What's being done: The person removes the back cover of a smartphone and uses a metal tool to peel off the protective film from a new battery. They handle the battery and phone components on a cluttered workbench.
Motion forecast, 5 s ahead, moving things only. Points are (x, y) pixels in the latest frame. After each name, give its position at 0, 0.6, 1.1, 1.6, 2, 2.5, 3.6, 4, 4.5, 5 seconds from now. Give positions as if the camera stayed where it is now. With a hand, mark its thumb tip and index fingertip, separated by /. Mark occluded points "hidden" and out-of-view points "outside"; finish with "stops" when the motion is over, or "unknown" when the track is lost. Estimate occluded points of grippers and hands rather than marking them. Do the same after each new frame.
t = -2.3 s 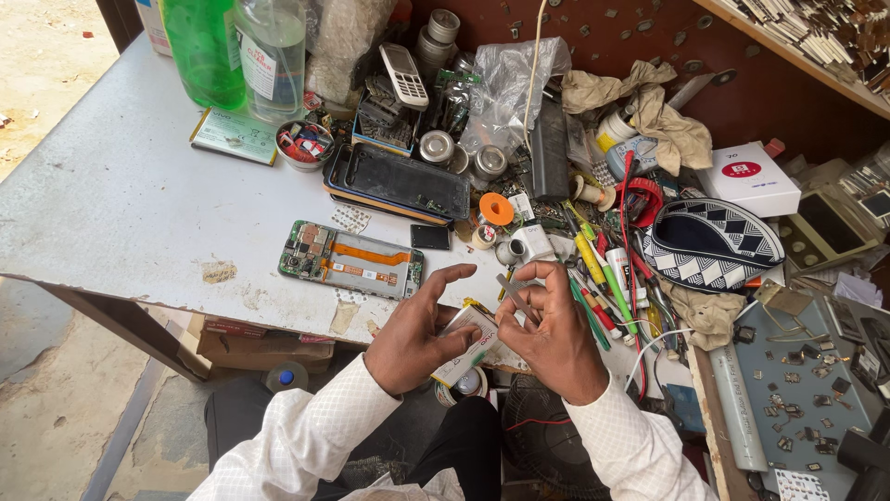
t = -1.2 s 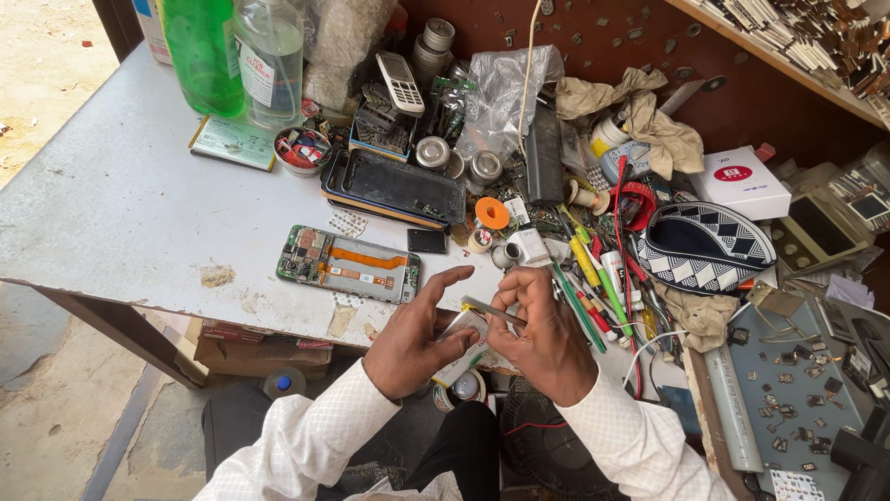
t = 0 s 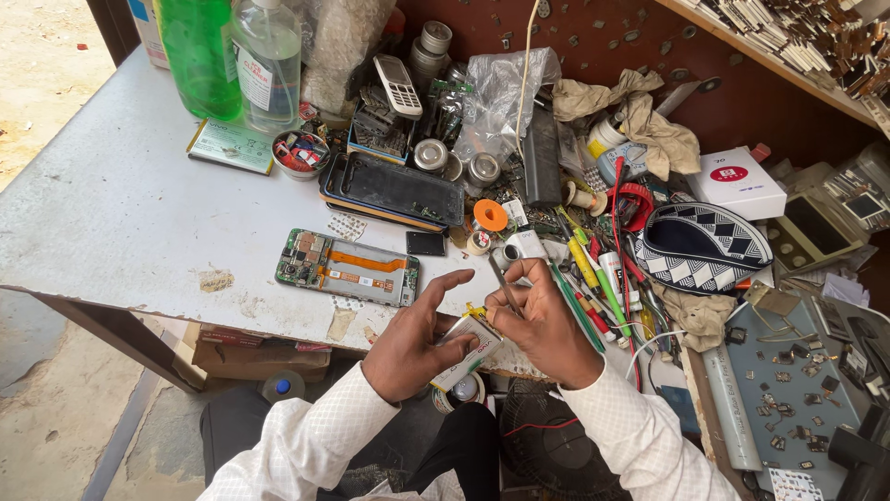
silver phone battery with green tab: (463, 351) (461, 349) (460, 346) (462, 352) (459, 355) (457, 350) (458, 352) (472, 308) (472, 333) (460, 318)
thin metal blade tool: (505, 285) (531, 282) (528, 300) (515, 283) (510, 280) (524, 289) (494, 278) (546, 296) (491, 285) (515, 255)
left hand: (474, 346)/(470, 270) (472, 340)/(465, 273) (472, 335)/(458, 268) (473, 347)/(468, 276) (468, 350)/(471, 281) (468, 343)/(462, 278) (465, 349)/(471, 288) (467, 295)/(467, 266) (435, 323)/(438, 317) (419, 314)/(424, 318)
right hand: (492, 310)/(506, 277) (504, 311)/(520, 273) (496, 323)/(527, 276) (496, 318)/(511, 277) (501, 312)/(498, 284) (504, 315)/(531, 262) (496, 314)/(496, 284) (502, 307)/(526, 271) (477, 322)/(473, 287) (489, 288)/(491, 261)

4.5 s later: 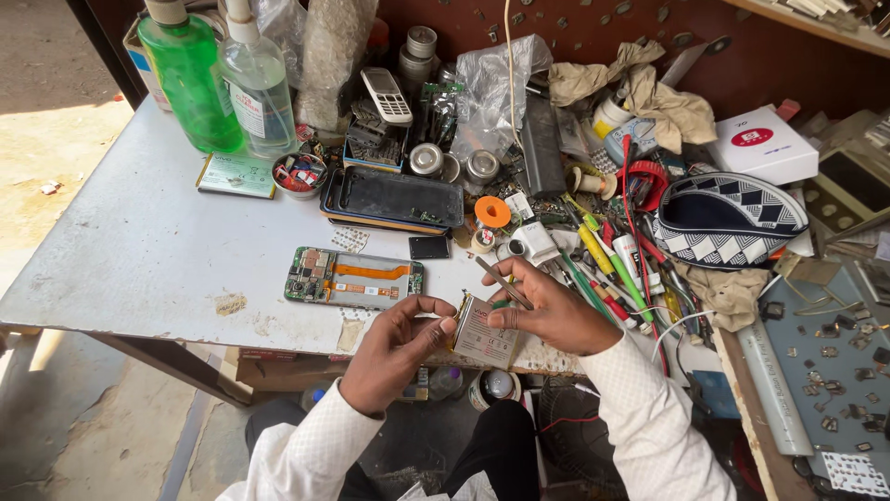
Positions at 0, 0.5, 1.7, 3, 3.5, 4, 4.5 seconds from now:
silver phone battery with green tab: (487, 331) (474, 318) (476, 312) stops
thin metal blade tool: (502, 281) (523, 249) (487, 376) (496, 375) (479, 390) (487, 388) (492, 380)
left hand: (448, 325)/(452, 318) (433, 317)/(439, 321) (433, 324)/(440, 330) stops
right hand: (490, 320)/(485, 285) (499, 285)/(500, 257) (460, 353)/(475, 349) (466, 356)/(487, 349) (453, 363)/(459, 353) (455, 358)/(463, 350) (457, 354)/(472, 345)

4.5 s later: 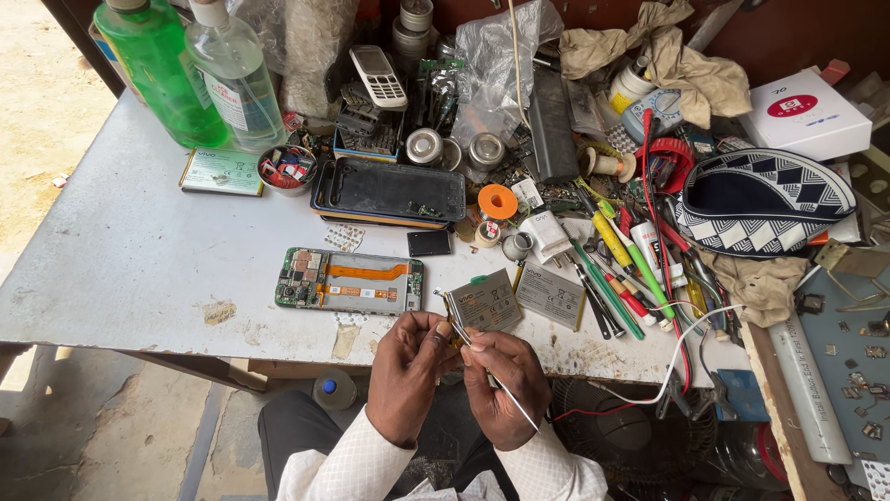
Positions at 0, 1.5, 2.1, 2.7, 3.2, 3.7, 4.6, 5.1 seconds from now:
thin metal blade tool: (499, 383) (502, 374) (502, 372) (510, 358) (503, 368) (511, 351) (499, 362) (505, 355)
left hand: (439, 325)/(447, 327) (440, 323)/(448, 326) (442, 326)/(447, 329) (440, 325)/(444, 328) (440, 326)/(446, 326) (440, 323)/(443, 322) (434, 319)/(429, 318) (432, 310)/(434, 315)
right hand: (463, 354)/(478, 346) (466, 352)/(482, 345) (469, 348)/(480, 338) (475, 345)/(489, 330) (468, 345)/(477, 334) (473, 336)/(484, 328) (465, 342)/(476, 334) (469, 337)/(482, 329)

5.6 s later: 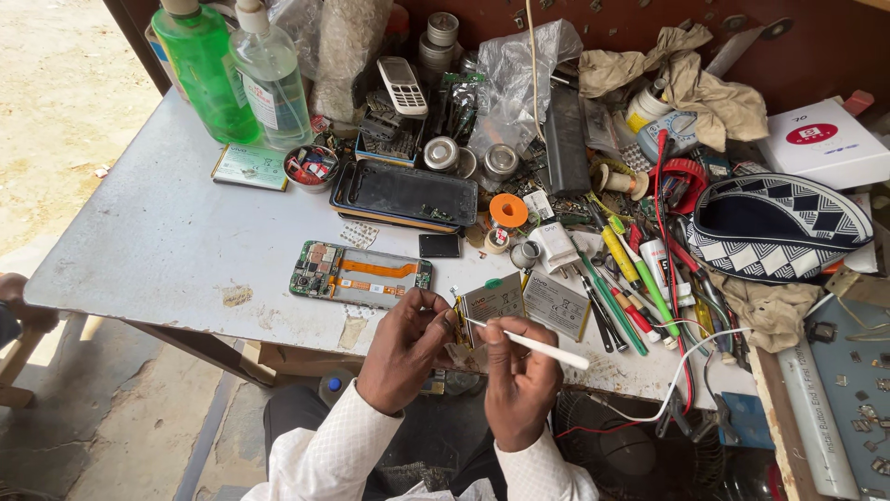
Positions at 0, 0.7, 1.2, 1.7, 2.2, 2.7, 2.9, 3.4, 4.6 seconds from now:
silver phone battery with green tab: (494, 306) (493, 319) (495, 325) (496, 325) (502, 318) (523, 323) (529, 318) (531, 318) (563, 320)
thin metal blade tool: (528, 342) (526, 367) (499, 396) (509, 394) (550, 376) (588, 352) (602, 328) (605, 324) (573, 413)
yellow tape strip: hidden (470, 332) (469, 340) (473, 339) (488, 320) (490, 310) (488, 306) (478, 311) (492, 294)
left hand: (449, 314)/(447, 317) (457, 314)/(457, 316) (461, 347)/(420, 304) (462, 344)/(418, 299) (472, 338)/(432, 298) (473, 326)/(428, 277) (472, 321)/(424, 270) (451, 318)/(417, 265) (420, 323)/(413, 276)
right hand: (494, 333)/(505, 324) (500, 357)/(503, 341) (492, 354)/(496, 353) (494, 355)/(502, 351) (514, 347)/(526, 334) (542, 330)/(551, 316) (553, 318)/(561, 304) (554, 317)/(562, 305) (552, 361)/(563, 357)

